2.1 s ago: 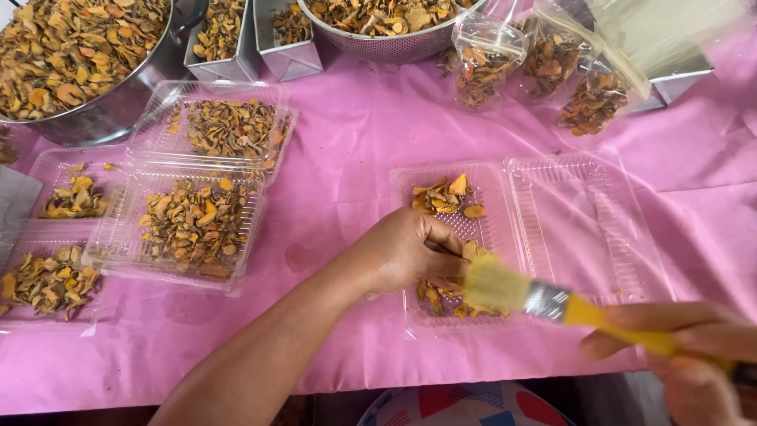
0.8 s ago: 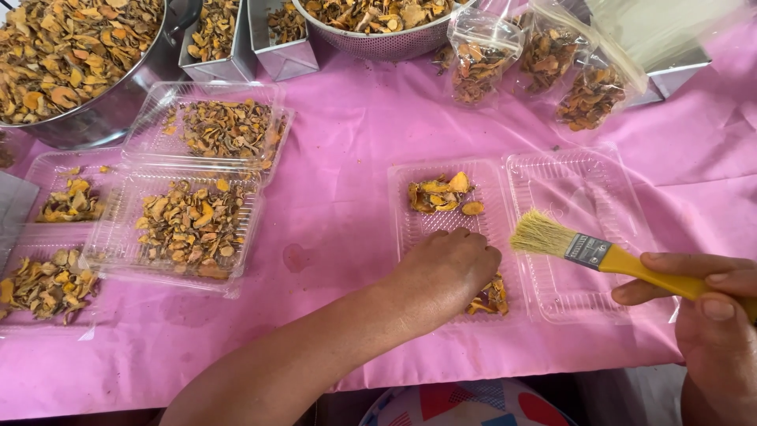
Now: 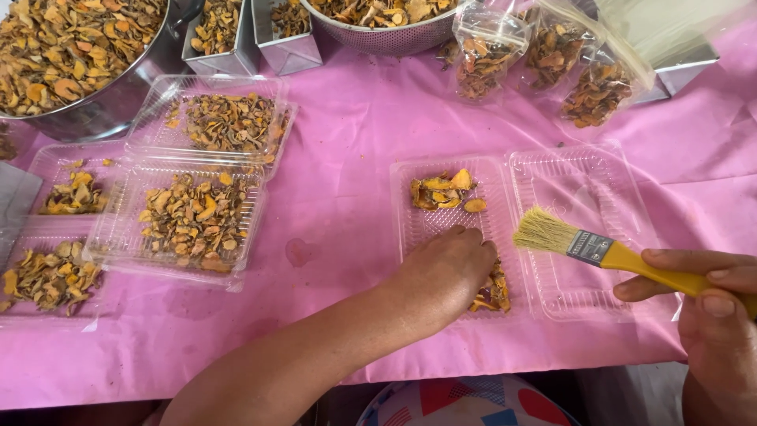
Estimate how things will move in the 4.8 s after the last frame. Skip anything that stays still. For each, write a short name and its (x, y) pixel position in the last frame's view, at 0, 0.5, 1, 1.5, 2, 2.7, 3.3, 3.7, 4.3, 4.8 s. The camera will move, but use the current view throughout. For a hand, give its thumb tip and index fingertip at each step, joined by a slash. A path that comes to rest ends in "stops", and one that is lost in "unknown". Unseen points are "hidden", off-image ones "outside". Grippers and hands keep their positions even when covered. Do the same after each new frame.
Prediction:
yellow-handled paintbrush: (635, 262) (641, 268) (591, 313) (601, 307) (624, 289) (616, 280) (606, 275) (603, 273) (609, 283) (605, 336)
pinch of dried turmeric slices: hidden (488, 260) (480, 249) (470, 251) (437, 173) hidden hidden hidden hidden hidden
pinch of dried turmeric slices: hidden hidden hidden hidden hidden hidden hidden hidden (492, 280) (470, 252)
left hand: (459, 276)/(468, 279) (447, 268)/(467, 280) (480, 252)/(490, 241) (468, 247)/(472, 239) (429, 175)/(446, 162) (460, 271)/(480, 267) (468, 301)/(487, 312) (473, 302)/(478, 316) (468, 303)/(469, 312) (466, 262)/(465, 252)
right hand: (730, 301)/(716, 279) (737, 311)/(721, 289) (643, 356)/(637, 337) (663, 353)/(647, 334) (679, 327)/(671, 300) (649, 309)/(650, 287) (639, 303)/(636, 280) (639, 305)/(634, 280) (647, 310)/(640, 292) (672, 376)/(659, 351)

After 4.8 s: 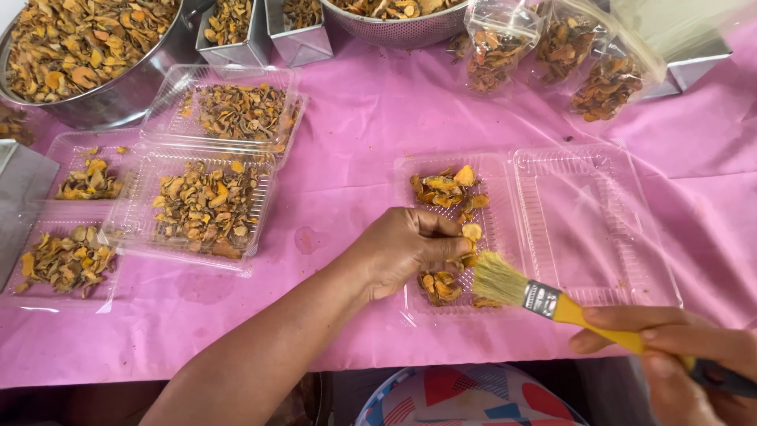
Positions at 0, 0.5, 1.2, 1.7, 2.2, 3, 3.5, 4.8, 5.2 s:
yellow-handled paintbrush: (601, 322) (588, 306) (632, 272) (599, 264) (591, 261) (588, 258) (587, 260) (593, 304) (589, 293)
pinch of dried turmeric slices: (471, 241) (474, 226) (449, 188) hidden hidden hidden hidden hidden hidden
pinch of dried turmeric slices: hidden hidden hidden hidden hidden hidden hidden (463, 248) (452, 202)
left hand: (466, 252)/(466, 241) (467, 237)/(463, 229) (415, 189)/(430, 192) (462, 277)/(482, 257) (472, 287)/(476, 294) (466, 308)/(465, 314) (440, 296)/(448, 316) (463, 247)/(466, 246) (451, 204)/(455, 197)
right hand: (665, 360)/(653, 336) (662, 340)/(639, 312) (683, 307)/(681, 284) (624, 292)/(630, 273) (613, 291)/(619, 267) (611, 287)/(615, 267) (611, 288)/(616, 270) (648, 336)/(631, 317) (630, 331)/(621, 307)

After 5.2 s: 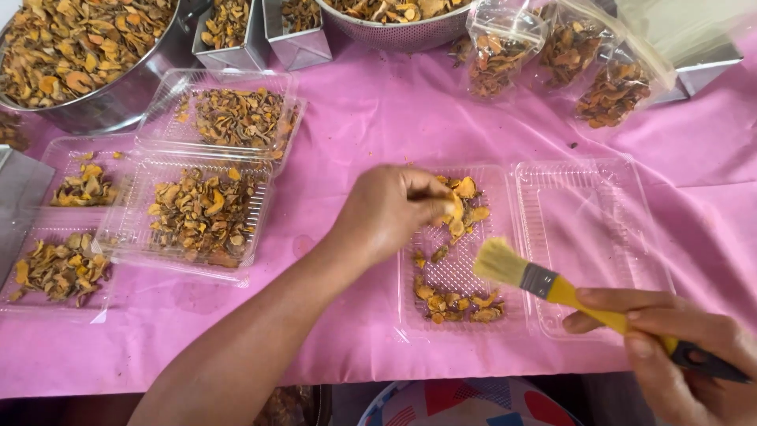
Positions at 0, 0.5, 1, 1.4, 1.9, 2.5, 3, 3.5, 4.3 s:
yellow-handled paintbrush: (596, 308) (595, 308) (580, 290) (573, 280) (572, 276) (612, 320) (610, 321) (609, 309) (507, 266)
pinch of dried turmeric slices: (454, 209) (437, 195) (437, 195) hidden hidden hidden hidden hidden hidden
pinch of dried turmeric slices: hidden hidden hidden hidden hidden (472, 262) (453, 251) (456, 180) hidden
left hand: (453, 211)/(457, 204) (388, 198)/(410, 200) (414, 289)/(427, 293) (427, 323)/(450, 330) (440, 306)/(434, 317) (469, 275)/(477, 259) (465, 271)/(473, 251) (425, 186)/(460, 181) (439, 290)/(468, 267)
right hand: (638, 348)/(630, 323) (624, 343)/(619, 319) (599, 319)/(596, 301) (591, 307)/(587, 288) (590, 302)/(584, 283) (687, 363)/(673, 343) (674, 366)/(661, 346) (641, 339)/(633, 323) (521, 292)/(501, 263)

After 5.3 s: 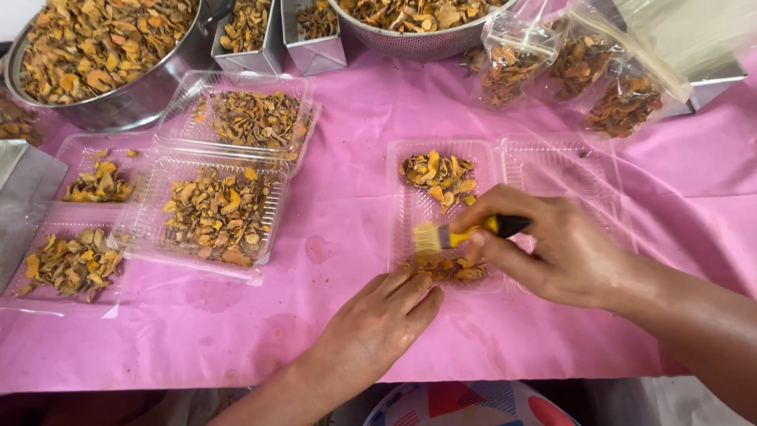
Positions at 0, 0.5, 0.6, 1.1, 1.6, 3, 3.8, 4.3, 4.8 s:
yellow-handled paintbrush: (471, 231) (489, 242) (487, 234) (572, 231) (598, 242) (553, 221) (555, 221) (600, 241) (590, 279)
pinch of dried turmeric slices: (455, 269) (455, 269) (455, 269) (455, 269) (476, 263) (492, 275) (494, 278) (457, 268) (448, 253)
left hand: (412, 310)/(436, 291) (413, 307)/(436, 289) (414, 306)/(437, 289) (415, 299)/(446, 280) (454, 260)/(458, 263) (482, 303)/(479, 311) (462, 299)/(458, 308) (460, 277)/(476, 262) (453, 255)/(460, 235)
right hand: (474, 237)/(453, 222) (498, 253)/(471, 236) (501, 250)/(471, 230) (597, 243)/(576, 227) (637, 247)/(615, 232) (566, 228)/(552, 208) (566, 229)/(552, 208) (646, 253)/(626, 231) (646, 304)/(626, 287)

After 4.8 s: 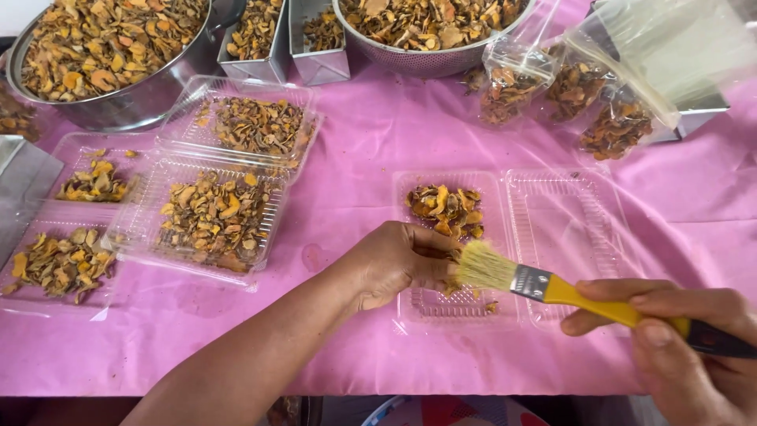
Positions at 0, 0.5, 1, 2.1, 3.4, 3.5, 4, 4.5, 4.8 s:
yellow-handled paintbrush: (594, 302) (585, 307) (626, 290) (599, 274) (610, 268) (617, 266) (645, 270) (571, 230) (429, 218)
clear plastic clamshell container: (509, 246) (509, 246) (509, 246) (509, 246) (509, 246) (509, 246) (517, 252) (510, 276) (447, 257)
pinch of dried turmeric slices: (455, 270) (457, 235) (465, 200) hidden hidden hidden hidden hidden hidden
left hand: (455, 271)/(462, 251) (456, 238)/(460, 220) (428, 204)/(463, 196) (469, 312)/(482, 324) (472, 238)/(474, 222) (472, 216)/(475, 205) (409, 172)/(438, 163) (396, 280)/(390, 279) (399, 404)/(399, 400)
right hand: (649, 329)/(630, 311) (628, 322)/(607, 314) (688, 322)/(675, 297) (629, 302)/(630, 284) (662, 289)/(653, 268) (665, 288)/(658, 268) (695, 280)/(664, 265) (576, 242)/(565, 219) (451, 221)/(428, 208)

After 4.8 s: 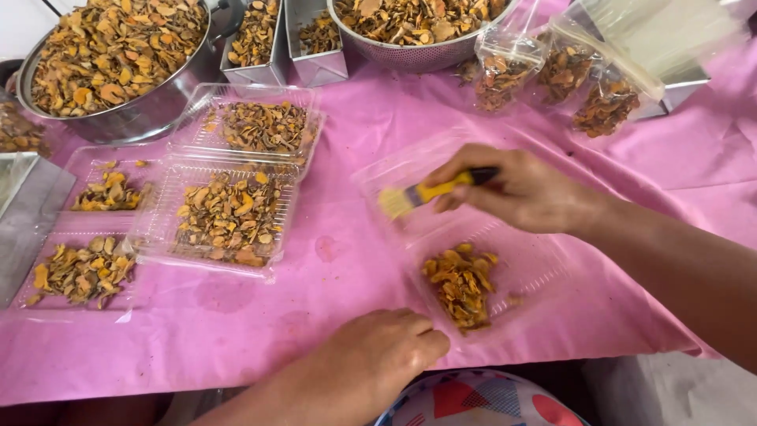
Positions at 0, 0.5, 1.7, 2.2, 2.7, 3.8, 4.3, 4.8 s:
yellow-handled paintbrush: (438, 189) (602, 205) (546, 190) (571, 187) (418, 205) stops
clear plastic clamshell container: (455, 231) (449, 217) (445, 204) (451, 207) (455, 210) stops
empty clear zip bag: hidden hidden hidden hidden hidden outside (480, 178) (492, 150)
left hand: (420, 373)/(420, 368) (474, 318)/(477, 315) (516, 275)/(526, 279) (528, 282)/(538, 282) (528, 296)/(540, 291) (522, 231)/(557, 200) (505, 251)/(537, 117) (482, 210)/(476, 78)
right hand: (456, 196)/(434, 185) (602, 217)/(585, 196) (574, 217)/(538, 219) (588, 204)/(554, 196) (447, 243)/(424, 239) outside (513, 149)/(501, 141) (524, 115)/(500, 110)

